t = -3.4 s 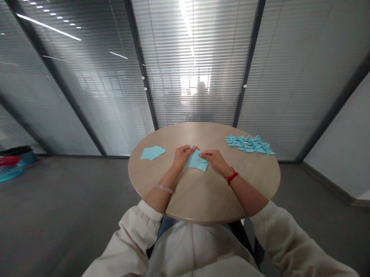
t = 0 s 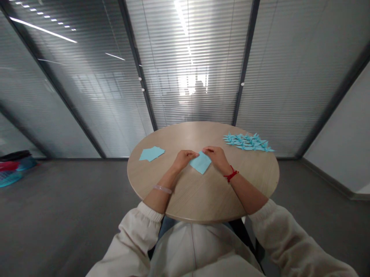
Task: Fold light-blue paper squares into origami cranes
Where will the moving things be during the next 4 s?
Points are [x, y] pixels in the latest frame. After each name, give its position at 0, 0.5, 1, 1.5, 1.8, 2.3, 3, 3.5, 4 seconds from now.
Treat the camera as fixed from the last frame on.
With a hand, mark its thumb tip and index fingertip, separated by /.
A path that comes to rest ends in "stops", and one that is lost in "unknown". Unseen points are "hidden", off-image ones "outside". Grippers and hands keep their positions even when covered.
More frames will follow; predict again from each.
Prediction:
partly folded light-blue origami paper: [201, 162] [201, 163] [193, 150] [198, 150] [197, 152] [198, 153] [202, 152] [199, 153] [197, 156]
left hand: [200, 155]/[198, 158] [201, 155]/[198, 161] [192, 148]/[192, 152] [199, 152]/[198, 156] [201, 155]/[199, 159] [201, 157]/[200, 160] [204, 161]/[202, 157] [193, 148]/[189, 143] [190, 145]/[190, 145]
right hand: [203, 150]/[201, 153] [202, 150]/[199, 147] [197, 158]/[195, 157] [200, 153]/[203, 154] [200, 154]/[204, 153] unknown

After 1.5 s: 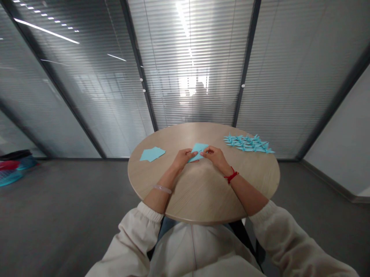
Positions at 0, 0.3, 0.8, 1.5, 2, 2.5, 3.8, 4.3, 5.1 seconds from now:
partly folded light-blue origami paper: [199, 151] [198, 153] [199, 154] [202, 153] [199, 153] [198, 157] [199, 157] [199, 158] [199, 160]
left hand: [200, 153]/[199, 156] [202, 155]/[199, 159] [201, 157]/[200, 161] [205, 162]/[202, 158] [194, 148]/[189, 143] [191, 145]/[191, 145] [199, 153]/[195, 148] [199, 154]/[193, 142] [196, 148]/[198, 149]

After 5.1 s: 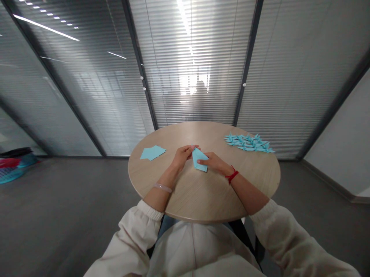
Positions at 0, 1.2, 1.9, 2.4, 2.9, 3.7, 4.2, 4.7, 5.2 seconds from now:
partly folded light-blue origami paper: [199, 159] [199, 161] [200, 163] [199, 162] [198, 158] [197, 157] [199, 155] [199, 151] [199, 151]
left hand: [196, 147]/[199, 148] [193, 145]/[196, 150] [201, 150]/[197, 156] [199, 149]/[195, 157] [198, 149]/[192, 157] [199, 150]/[192, 157] [199, 150]/[193, 158] [199, 148]/[198, 156] [200, 149]/[197, 157]
right hand: [197, 162]/[198, 164] [197, 164]/[197, 165] [197, 160]/[197, 162] [197, 162]/[198, 164] [197, 162]/[198, 163] [200, 154]/[198, 160] [200, 152]/[202, 160] [202, 150]/[202, 157] [202, 149]/[202, 157]

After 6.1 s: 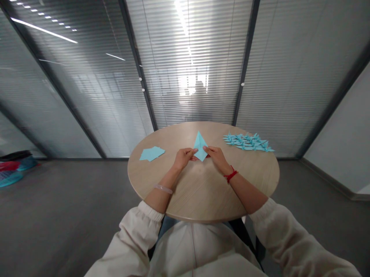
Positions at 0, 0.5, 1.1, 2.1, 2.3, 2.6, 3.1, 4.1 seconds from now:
partly folded light-blue origami paper: [200, 148] [198, 150] [195, 155] [192, 162] [193, 157] [199, 146] [199, 146] [202, 157]
left hand: [199, 150]/[197, 156] [196, 146]/[196, 154] [192, 145]/[189, 154] [188, 143]/[187, 153] [188, 143]/[190, 146] [200, 154]/[193, 138] [200, 155]/[196, 140] [198, 154]/[200, 152]
right hand: [203, 147]/[203, 155] [202, 149]/[201, 156] [197, 155]/[199, 162] [194, 163]/[197, 171] [196, 157]/[198, 165] [204, 147]/[201, 155] [203, 146]/[200, 154] [204, 151]/[206, 150]

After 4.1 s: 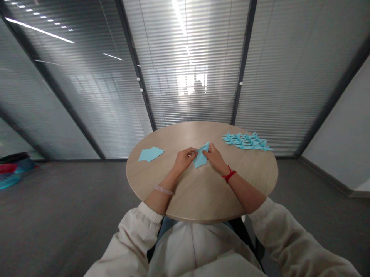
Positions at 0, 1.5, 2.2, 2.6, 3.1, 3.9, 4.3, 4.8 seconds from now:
partly folded light-blue origami paper: [201, 157] [191, 157] [191, 157] [195, 160] [196, 161] [195, 162] stops
left hand: [197, 154]/[200, 152] [188, 144]/[190, 149] [191, 147]/[190, 150] [197, 149]/[194, 153] [199, 150]/[195, 154] [197, 148]/[196, 152] stops
right hand: [203, 151]/[205, 150] [201, 154]/[193, 152] [200, 157]/[192, 154] [198, 152]/[197, 155] [196, 156]/[201, 162] stops

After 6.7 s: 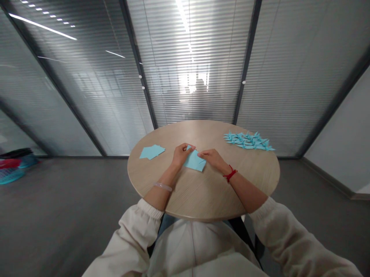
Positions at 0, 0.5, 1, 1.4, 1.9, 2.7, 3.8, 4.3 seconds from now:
partly folded light-blue origami paper: [195, 160] [195, 160] [194, 157] [193, 157] [193, 156] [198, 157] [196, 147] [199, 148]
left hand: [196, 147]/[193, 150] [199, 152]/[195, 149] [195, 148]/[193, 148] [190, 143]/[191, 150] [188, 142]/[192, 148] [196, 149]/[198, 150] [196, 149]/[197, 150] [201, 152]/[201, 152]
right hand: [197, 154]/[202, 161] [199, 154]/[201, 161] [199, 153]/[201, 160] [200, 154]/[201, 161] [201, 153]/[202, 160] [203, 147]/[203, 140] [198, 154]/[198, 154] [200, 151]/[203, 151]

